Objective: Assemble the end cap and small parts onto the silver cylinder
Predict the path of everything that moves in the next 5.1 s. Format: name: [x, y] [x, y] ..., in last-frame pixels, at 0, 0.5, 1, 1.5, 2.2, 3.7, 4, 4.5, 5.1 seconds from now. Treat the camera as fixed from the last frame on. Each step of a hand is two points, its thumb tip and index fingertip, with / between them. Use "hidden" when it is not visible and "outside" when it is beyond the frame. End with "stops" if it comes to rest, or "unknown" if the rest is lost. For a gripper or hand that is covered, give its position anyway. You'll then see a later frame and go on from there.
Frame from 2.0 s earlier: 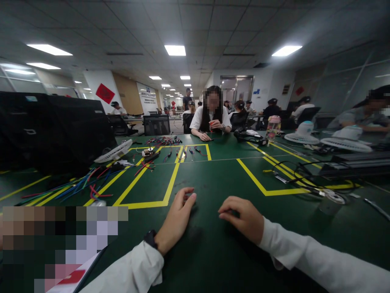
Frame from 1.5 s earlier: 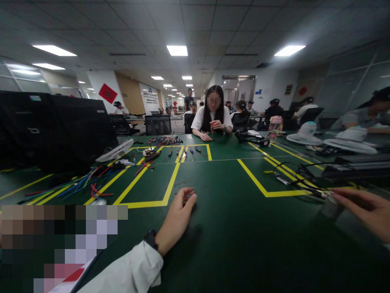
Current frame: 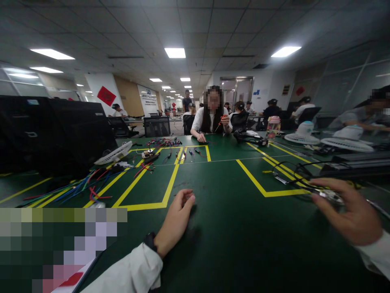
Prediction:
silver metal cylinder: [330, 202] [330, 202] [330, 202] [323, 202] [240, 205] [214, 210] [212, 212] [214, 208] [214, 217]
small metal nut: hidden hidden hidden hidden hidden [216, 201] [215, 202] [214, 204] [212, 212]
left hand: [194, 195]/[194, 191] [188, 197]/[188, 202] [191, 199]/[192, 208] [177, 192]/[179, 204] [204, 213]/[202, 204] [218, 223]/[216, 210] [214, 217]/[213, 201] [212, 215]/[210, 198] [209, 212]/[212, 213]
right hand: [310, 197]/[312, 182] [232, 221]/[237, 226] [260, 211]/[264, 216] [323, 197]/[328, 196] [240, 196]/[231, 197] [218, 214]/[210, 193] [219, 206]/[209, 193] [219, 220]/[211, 202] [219, 229]/[214, 208]

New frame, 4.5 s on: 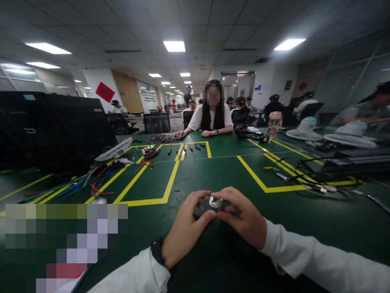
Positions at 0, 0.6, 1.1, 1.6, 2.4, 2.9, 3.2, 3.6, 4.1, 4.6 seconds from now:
silver metal cylinder: [216, 204] [216, 213] [232, 212] [233, 212] [260, 207] [311, 198] [328, 201] [325, 202] stops
small metal nut: [215, 200] [213, 209] [208, 215] [207, 215] [207, 215] [207, 215] [207, 215] [207, 215] hidden hidden
left hand: [213, 211]/[211, 194] [211, 208]/[213, 209] [206, 218]/[211, 213] [200, 210]/[205, 208] [207, 220]/[211, 212] [206, 219]/[210, 210] [206, 218]/[209, 208] [197, 201]/[201, 198] [191, 197]/[197, 197] [192, 196]/[198, 199]
right hand: [220, 216]/[212, 198] [220, 225]/[215, 204] [235, 220]/[229, 201] [235, 222]/[230, 203] [260, 214]/[259, 197] [303, 198]/[312, 189] [320, 202]/[332, 193] [229, 221]/[223, 210] [221, 213]/[219, 212] unknown

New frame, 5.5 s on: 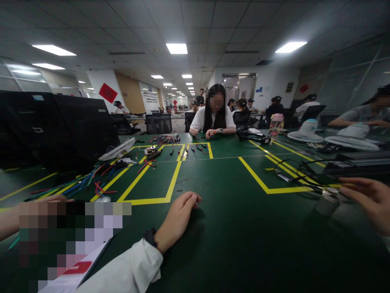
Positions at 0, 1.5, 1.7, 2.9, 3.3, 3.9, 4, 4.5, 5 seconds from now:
silver metal cylinder: [328, 202] [247, 193] [232, 192] [219, 206] [216, 201] [218, 208] [219, 208] [229, 205] [257, 197]
small metal nut: hidden hidden hidden hidden hidden [218, 205] [217, 206] [212, 212] [210, 212]
left hand: [197, 195]/[202, 201] [195, 194]/[198, 197] [195, 194]/[198, 198] [218, 217]/[216, 205] [213, 208]/[215, 203] [217, 209]/[218, 200] [219, 205]/[221, 204] [210, 213]/[213, 209] [205, 205]/[209, 200]

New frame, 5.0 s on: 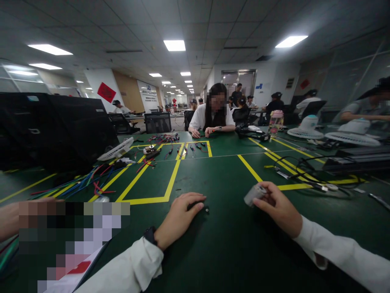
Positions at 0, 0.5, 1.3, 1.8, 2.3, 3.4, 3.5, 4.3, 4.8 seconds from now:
silver metal cylinder: [255, 195] [335, 197] [333, 199] [333, 199] [333, 199] [333, 199] [333, 199] [333, 201] [333, 198]
small metal nut: [207, 210] [207, 210] [207, 210] [208, 211] hidden [337, 188] [338, 189] hidden hidden
right hand: [255, 199]/[255, 187] [329, 196]/[336, 188] [224, 220]/[218, 210] [213, 216]/[208, 212] [223, 209]/[223, 208] [337, 187]/[339, 187] [339, 189]/[340, 190] [342, 191]/[338, 188] [316, 191]/[329, 171]

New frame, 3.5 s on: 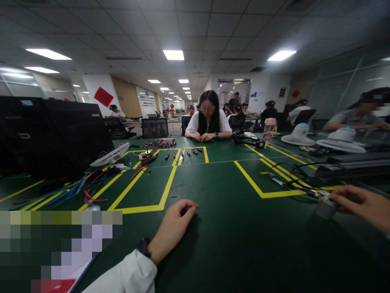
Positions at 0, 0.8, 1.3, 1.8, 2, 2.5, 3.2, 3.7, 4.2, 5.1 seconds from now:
silver metal cylinder: [326, 207] [325, 209] [325, 205] [259, 202] [221, 213] [219, 205] [212, 220] [211, 226] [212, 226] [218, 224]
small metal nut: [330, 195] hidden hidden hidden hidden hidden hidden hidden [205, 206] [205, 217]
left hand: [195, 206]/[198, 208] [195, 207]/[199, 208] [193, 207]/[198, 208] [194, 207]/[198, 208] [194, 207]/[198, 208] [195, 207]/[199, 208] [204, 233]/[206, 206] [212, 221]/[216, 217] [202, 208]/[207, 205] [200, 224]/[207, 216]
right hand: [331, 196]/[332, 196] [333, 198]/[329, 195] [309, 198]/[320, 178] [267, 196]/[262, 184] [224, 200]/[215, 200] [219, 205]/[216, 183] [209, 237]/[201, 209] [208, 244]/[209, 213] [213, 242]/[212, 219] [219, 241]/[215, 214]

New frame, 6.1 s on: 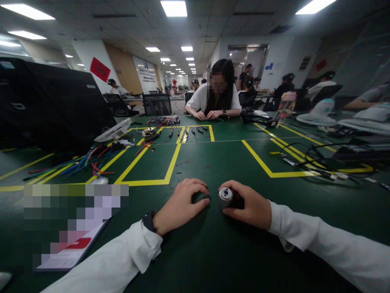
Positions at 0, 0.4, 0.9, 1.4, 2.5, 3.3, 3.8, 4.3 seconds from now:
silver metal cylinder: [225, 199] [225, 198] [237, 179] [243, 189] [342, 186] [374, 187] stops
left hand: [208, 201]/[211, 197] [207, 205]/[210, 200] [208, 204]/[210, 201] [208, 205]/[212, 197] [207, 198]/[211, 191] [199, 182]/[200, 183] stops
right hand: [226, 214]/[220, 194] [225, 216]/[221, 192] [239, 170]/[226, 175] [241, 195]/[236, 175] [318, 184]/[329, 168] [206, 208]/[204, 204] [302, 172]/[296, 165] unknown

